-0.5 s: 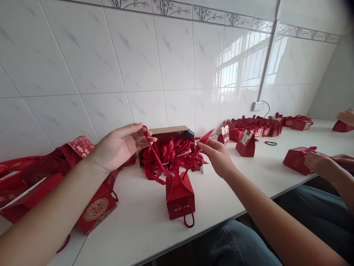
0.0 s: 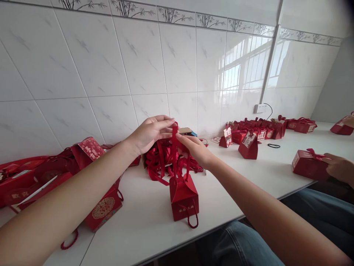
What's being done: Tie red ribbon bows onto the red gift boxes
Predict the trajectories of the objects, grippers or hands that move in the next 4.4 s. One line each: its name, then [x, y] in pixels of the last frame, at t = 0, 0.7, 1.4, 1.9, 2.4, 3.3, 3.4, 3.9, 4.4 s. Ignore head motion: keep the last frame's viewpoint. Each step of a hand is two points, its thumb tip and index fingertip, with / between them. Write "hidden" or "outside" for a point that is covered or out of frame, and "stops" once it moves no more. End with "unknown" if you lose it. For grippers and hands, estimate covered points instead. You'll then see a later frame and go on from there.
red gift box with cord handle: [184, 199] [186, 198] [189, 196] [188, 195] [190, 203] [195, 200] [195, 200] [193, 198] [200, 196]
red satin ribbon: [176, 155] [183, 148] [189, 183] [187, 181] [189, 184] [191, 180] [191, 180] [191, 181] [199, 180]
left hand: [176, 121]/[177, 125] [178, 140]/[180, 144] [152, 173]/[146, 175] [176, 177]/[177, 185] [177, 186]/[181, 189] [187, 184]/[189, 191] [186, 184]/[189, 188] [173, 182]/[175, 186] [183, 181]/[186, 181]
right hand: [174, 136]/[177, 149] [189, 143]/[188, 151] [230, 178]/[227, 188] [201, 186]/[193, 173] [204, 179]/[203, 187] [192, 188]/[200, 185] [192, 188]/[200, 187] [204, 188]/[208, 188] [211, 211]/[202, 178]

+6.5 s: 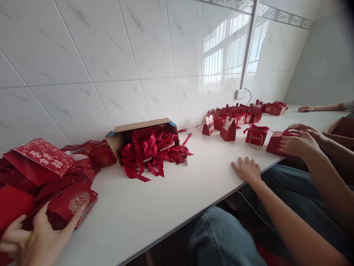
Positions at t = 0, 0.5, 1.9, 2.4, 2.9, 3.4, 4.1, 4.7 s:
red gift box with cord handle: [105, 203] [132, 195] [201, 174] [201, 174] [198, 177] [192, 185] [192, 187] [191, 184]
red satin ribbon: hidden hidden [177, 200] [203, 206] [217, 202] [226, 200] [199, 168] [202, 169]
right hand: [233, 162]/[240, 158] [233, 161]/[240, 157] [187, 188]/[170, 174] [221, 184]/[215, 196] unknown

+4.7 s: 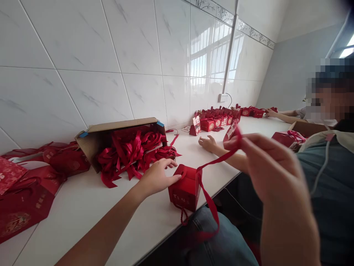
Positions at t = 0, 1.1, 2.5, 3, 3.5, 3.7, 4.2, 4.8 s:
red satin ribbon: [200, 171] [177, 167] [187, 172] [185, 173] [186, 173] [186, 173] [188, 175] [188, 170]
left hand: [181, 174]/[177, 166] [173, 170]/[176, 164] [177, 169]/[175, 164] [179, 171]/[174, 176] [177, 172]/[168, 178] [177, 174]/[167, 181] [168, 194]/[161, 204] [171, 172]/[175, 165]
right hand: [242, 143]/[235, 145] [179, 166]/[178, 172] [195, 176]/[198, 167] [198, 177]/[200, 172] [202, 159]/[201, 162] [202, 161]/[201, 165] [203, 170]/[206, 182] [209, 162]/[205, 149]

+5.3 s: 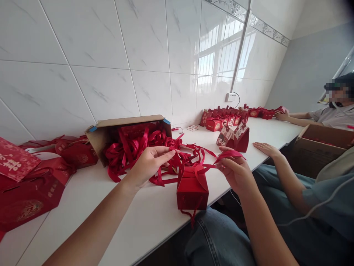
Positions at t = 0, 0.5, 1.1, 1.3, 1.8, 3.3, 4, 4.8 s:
red satin ribbon: [204, 168] [179, 160] [180, 152] [178, 150] [180, 147] [185, 146] [189, 176] [190, 178]
left hand: [177, 151]/[180, 151] [170, 138]/[169, 135] [180, 134]/[179, 125] [178, 131]/[176, 121] [180, 127]/[182, 125] [182, 143]/[185, 148] [139, 193]/[135, 198] [185, 175]/[176, 172]
right hand: [221, 158]/[221, 151] [218, 141]/[217, 140] [203, 126]/[202, 133] [203, 124]/[201, 130] [203, 119]/[202, 126] [198, 142]/[190, 144] [236, 176]/[235, 175] [194, 174]/[204, 176]

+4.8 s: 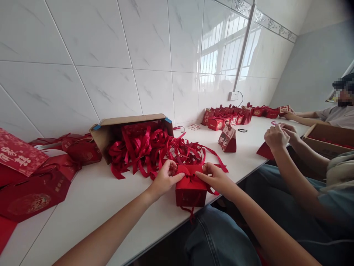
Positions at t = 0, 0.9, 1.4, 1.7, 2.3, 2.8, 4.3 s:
red satin ribbon: [190, 176] [190, 177] [192, 173] [193, 170] [188, 170] [186, 168] [187, 171]
left hand: [186, 173]/[177, 170] [185, 172]/[172, 176] [188, 167]/[187, 164] [197, 164]/[196, 166] [183, 172]/[174, 180] [186, 160]/[189, 163] [185, 171]/[183, 167]
right hand: [195, 172]/[204, 174] [206, 175]/[212, 184] [201, 173]/[197, 168] [193, 168]/[192, 165] [192, 166]/[190, 170] [187, 173]/[184, 177] [192, 173]/[187, 175]

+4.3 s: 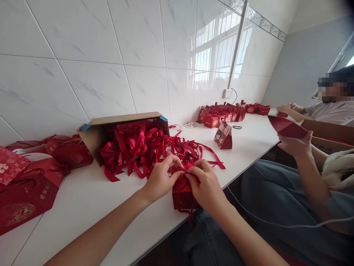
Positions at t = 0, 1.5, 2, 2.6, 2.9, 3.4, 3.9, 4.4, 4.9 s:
red gift box with cord handle: [186, 192] [188, 198] [188, 198] [187, 198] [186, 198] [186, 198] [186, 197] [190, 200] [192, 201]
red satin ribbon: [185, 171] [190, 176] [188, 179] [188, 177] [188, 177] [188, 178] [189, 177] [193, 176] [195, 178]
left hand: [183, 170]/[181, 166] [184, 176]/[188, 176] [182, 177]/[186, 179] [179, 174]/[184, 174] [186, 182]/[182, 182] [188, 183]/[185, 187] [186, 176]/[179, 183] [192, 174]/[176, 180] [193, 176]/[178, 184]
right hand: [190, 172]/[186, 175] [198, 175]/[192, 170] [192, 171]/[186, 165] [204, 178]/[185, 185] [200, 178]/[184, 186] [198, 178]/[185, 188] [200, 175]/[188, 188] [197, 168]/[202, 164] [201, 169]/[210, 166]

